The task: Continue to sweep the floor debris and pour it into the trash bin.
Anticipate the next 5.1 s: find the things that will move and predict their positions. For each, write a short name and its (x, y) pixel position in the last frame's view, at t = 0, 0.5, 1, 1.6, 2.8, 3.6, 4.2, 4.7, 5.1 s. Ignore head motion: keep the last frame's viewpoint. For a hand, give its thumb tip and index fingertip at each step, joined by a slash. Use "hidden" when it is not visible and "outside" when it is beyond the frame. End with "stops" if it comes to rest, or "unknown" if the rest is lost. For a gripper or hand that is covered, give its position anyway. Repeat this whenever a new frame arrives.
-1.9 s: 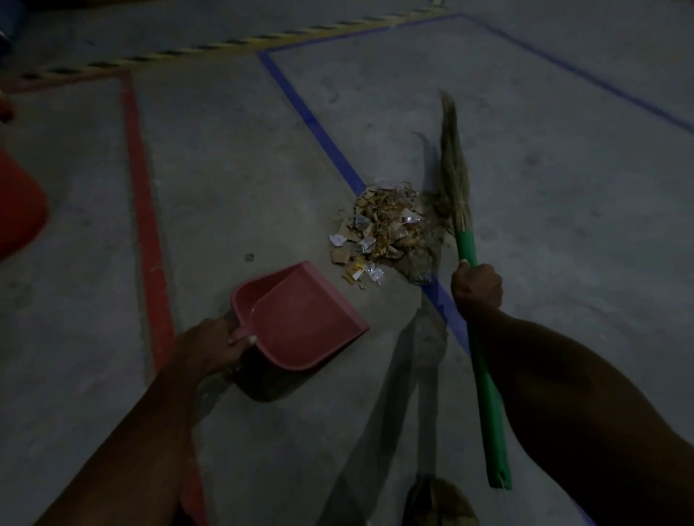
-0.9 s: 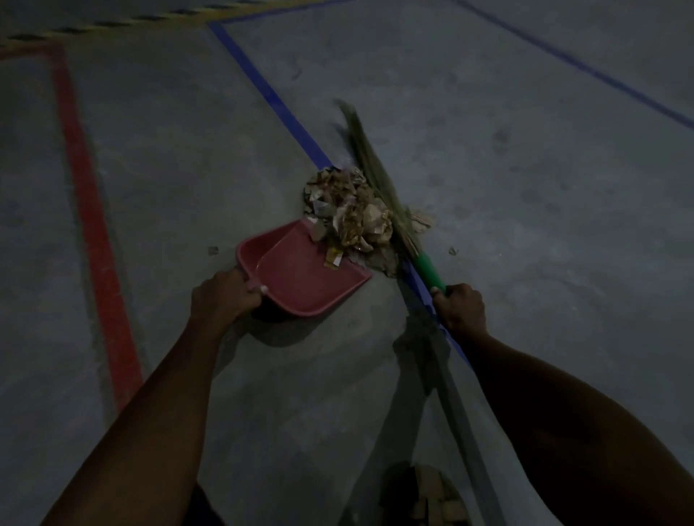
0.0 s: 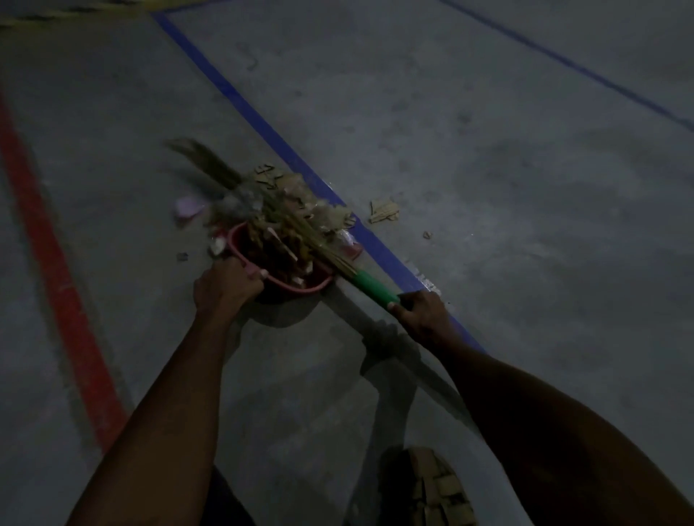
red plastic dustpan: (284, 260) (283, 256) (275, 261) (275, 264) (266, 263) (43, 147) hidden hidden hidden
grass broom with green handle: (364, 282) (386, 252) (381, 264) (363, 288) (347, 284) (215, 154) hidden hidden hidden
pile of cardboard and plastic scraps: (281, 229) (281, 236) (273, 239) (272, 247) (264, 246) (105, 212) hidden hidden hidden
left hand: (263, 274)/(239, 275) (259, 275)/(237, 281) (252, 281)/(229, 297) (252, 281)/(228, 286) (246, 280)/(223, 297) (18, 212)/outside unknown
right hand: (389, 301)/(393, 313) (406, 276)/(407, 280) (398, 284)/(407, 299) (392, 300)/(404, 319) (370, 301)/(379, 323) (276, 178)/(317, 211) unknown

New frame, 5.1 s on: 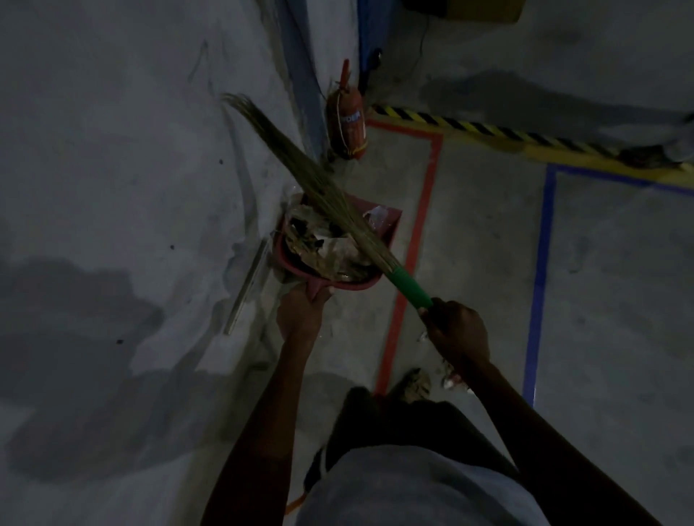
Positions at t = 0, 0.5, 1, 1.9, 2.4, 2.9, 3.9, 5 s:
red plastic dustpan: (335, 243) (313, 209) (300, 204) (295, 204) (386, 250) (456, 329) (385, 375) (428, 408)
grass broom with green handle: (399, 277) (367, 230) (358, 207) (377, 201) (471, 304) (538, 421) (430, 415) (480, 496)
pile of cardboard and plastic scraps: (326, 244) (315, 234) (319, 231) (328, 221) (328, 221) (328, 221) (328, 221) hidden
left hand: (333, 284)/(315, 291) (314, 235)/(293, 243) (291, 213)/(281, 205) (290, 230)/(275, 235) (373, 290)/(354, 299) (439, 363)/(413, 361) (379, 400)/(365, 402) (414, 431)/(397, 425)
right hand: (425, 310)/(432, 320) (385, 248)/(393, 260) (370, 228)/(376, 238) (385, 222)/(391, 233) (474, 338)/(465, 349) (536, 455)/(520, 465) (429, 425)/(433, 432) (472, 510)/(475, 516)

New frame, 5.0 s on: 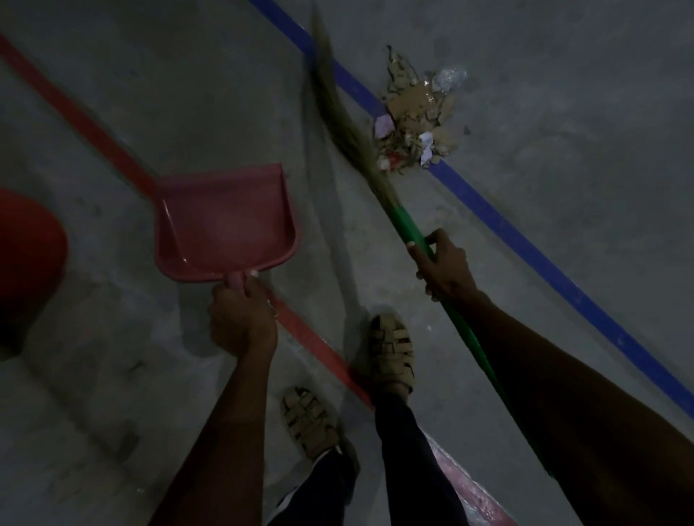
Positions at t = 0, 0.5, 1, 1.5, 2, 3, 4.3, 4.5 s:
red plastic dustpan: (226, 223) (214, 258) (211, 269) (202, 262) (304, 163) (371, 210) (366, 219) (364, 220)
grass broom with green handle: (402, 220) (371, 244) (364, 238) (383, 242) (472, 169) (488, 129) (443, 178) (426, 192)
small pile of cardboard and paper scraps: (414, 117) (414, 117) (414, 117) (414, 117) (414, 117) (414, 117) (378, 160) (357, 184)
left hand: (248, 271)/(233, 294) (236, 305)/(222, 327) (233, 315)/(218, 338) (223, 314)/(207, 337) (308, 231)/(282, 242) (358, 239)/(335, 242) (352, 244)/(336, 239) (353, 244)/(338, 238)
right hand: (411, 243)/(425, 244) (380, 264)/(394, 265) (373, 259)/(387, 259) (388, 262)/(406, 264) (476, 198)/(497, 199) (481, 157)/(498, 145) (448, 198)/(455, 198) (434, 210)/(438, 211)

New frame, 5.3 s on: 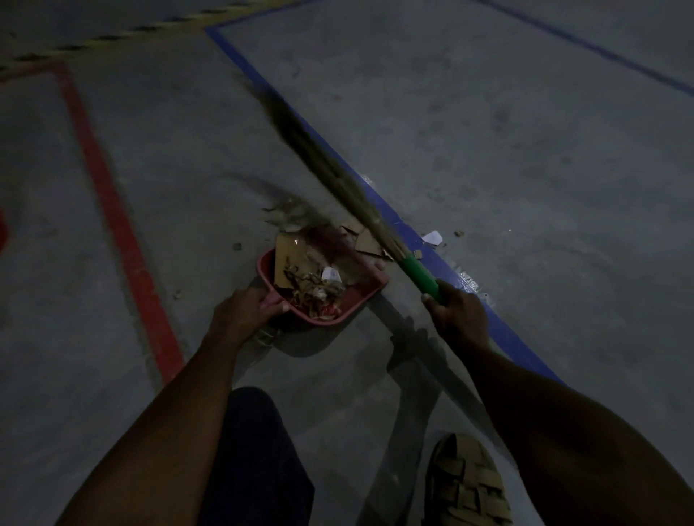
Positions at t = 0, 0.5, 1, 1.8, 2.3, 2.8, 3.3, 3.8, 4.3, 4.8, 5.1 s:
red plastic dustpan: (318, 278) (319, 288) (321, 290) (276, 280) (194, 331) (204, 318) (213, 307) (213, 311) (214, 310) (177, 324) (149, 348)
grass broom with green handle: (412, 267) (499, 286) (410, 300) (372, 248) (336, 252) (317, 284) (305, 286) (347, 255) (314, 291) (280, 272) (277, 264)
small pile of cardboard and paper scraps: (311, 275) (314, 282) (320, 279) (271, 278) (197, 322) (207, 308) (213, 304) (217, 305) (216, 305) (184, 318) (156, 340)
left hand: (288, 304)/(267, 314) (289, 312)/(263, 314) (293, 310)/(273, 305) (241, 314)/(218, 332) (158, 368)/(125, 391) (176, 352)/(139, 370) (189, 345)/(162, 352) (190, 353)/(171, 338) (192, 350)/(173, 340) (151, 370)/(136, 374) (117, 393)/(100, 402)
right hand: (425, 293)/(432, 289) (498, 315)/(509, 318) (423, 327)/(430, 331) (387, 273)/(395, 265) (344, 272)/(354, 276) (339, 307)/(345, 305) (327, 304)/(332, 306) (357, 275)/(366, 281) (332, 306)/(345, 313) (300, 290)/(311, 288) (299, 283)/(307, 281)

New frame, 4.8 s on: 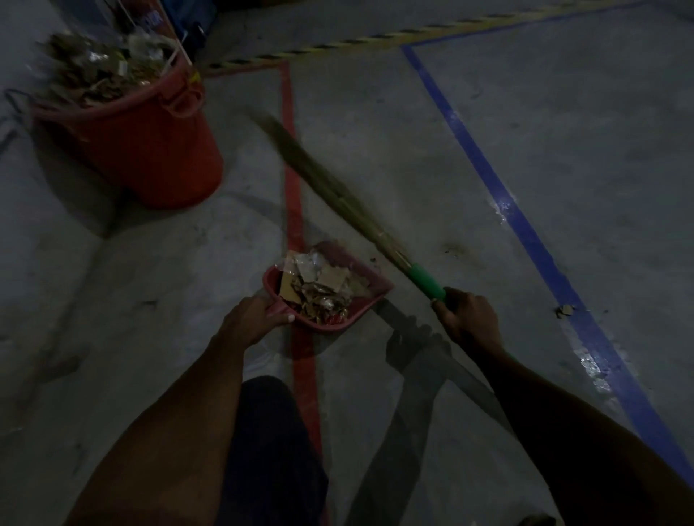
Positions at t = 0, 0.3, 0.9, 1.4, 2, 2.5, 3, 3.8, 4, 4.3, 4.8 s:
red plastic dustpan: (323, 287) (297, 298) (286, 305) (268, 310) (237, 315) (236, 318) (275, 304) (336, 300) (335, 298) (329, 325) (338, 337)
grass broom with green handle: (419, 275) (417, 267) (377, 305) (378, 283) (356, 288) (317, 312) (358, 276) (414, 312) (422, 289) (458, 295) (432, 346)
small pile of cardboard and paper scraps: (320, 285) (293, 294) (281, 301) (265, 308) (233, 313) (232, 314) (268, 300) (329, 295) (330, 294) (325, 321) (334, 332)
left hand: (297, 316)/(281, 315) (270, 323)/(252, 325) (261, 330)/(246, 323) (241, 342)/(222, 347) (212, 345)/(197, 347) (210, 351)/(198, 338) (243, 331)/(233, 336) (306, 325)/(287, 317) (302, 321)/(278, 324) (294, 355)/(273, 357) (299, 362)/(278, 354)
right hand: (434, 298)/(442, 301) (432, 292)/(439, 293) (407, 327)/(408, 316) (395, 307)/(403, 303) (372, 312)/(383, 315) (342, 329)/(347, 327) (371, 300)/(378, 292) (437, 339)/(451, 349) (446, 312)/(449, 306) (471, 321)/(481, 338) (460, 373)/(465, 388)

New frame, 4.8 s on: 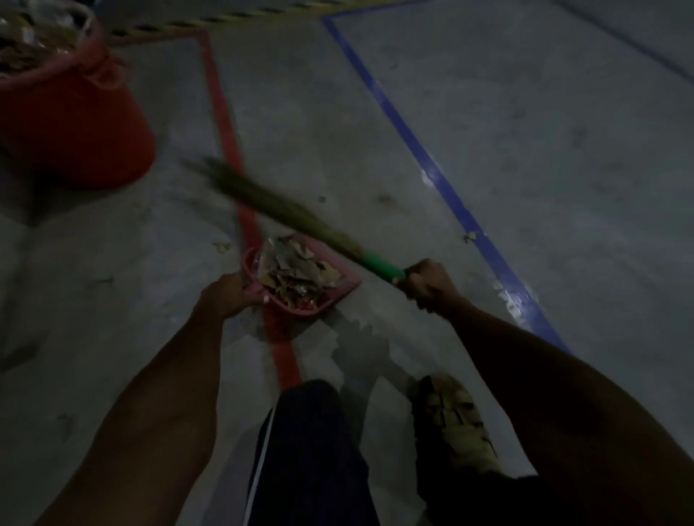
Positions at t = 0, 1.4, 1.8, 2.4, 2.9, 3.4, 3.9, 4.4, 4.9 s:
red plastic dustpan: (299, 275) (339, 238) (364, 244) (440, 255) (422, 261) (384, 267) (290, 264) (272, 270) (276, 270)
grass broom with green handle: (374, 264) (433, 265) (431, 266) (515, 306) (499, 291) (446, 301) (385, 248) (376, 287) (380, 273)
small pile of cardboard and paper scraps: (295, 272) (338, 234) (361, 238) (439, 249) (415, 252) (379, 265) (286, 262) (271, 267) (271, 269)
left hand: (269, 299)/(248, 298) (314, 259)/(295, 260) (333, 260)/(318, 259) (410, 264)/(395, 255) (387, 268)/(368, 260) (354, 281)/(336, 279) (267, 291)/(250, 288) (256, 294)/(233, 295) (258, 300)/(240, 301)
right hand: (396, 279)/(400, 289) (446, 283)/(449, 293) (447, 290)/(444, 293) (522, 330)/(521, 345) (510, 318)/(508, 327) (467, 326)/(466, 328) (396, 265)/(401, 277) (400, 300)/(406, 312) (396, 292)/(398, 299)

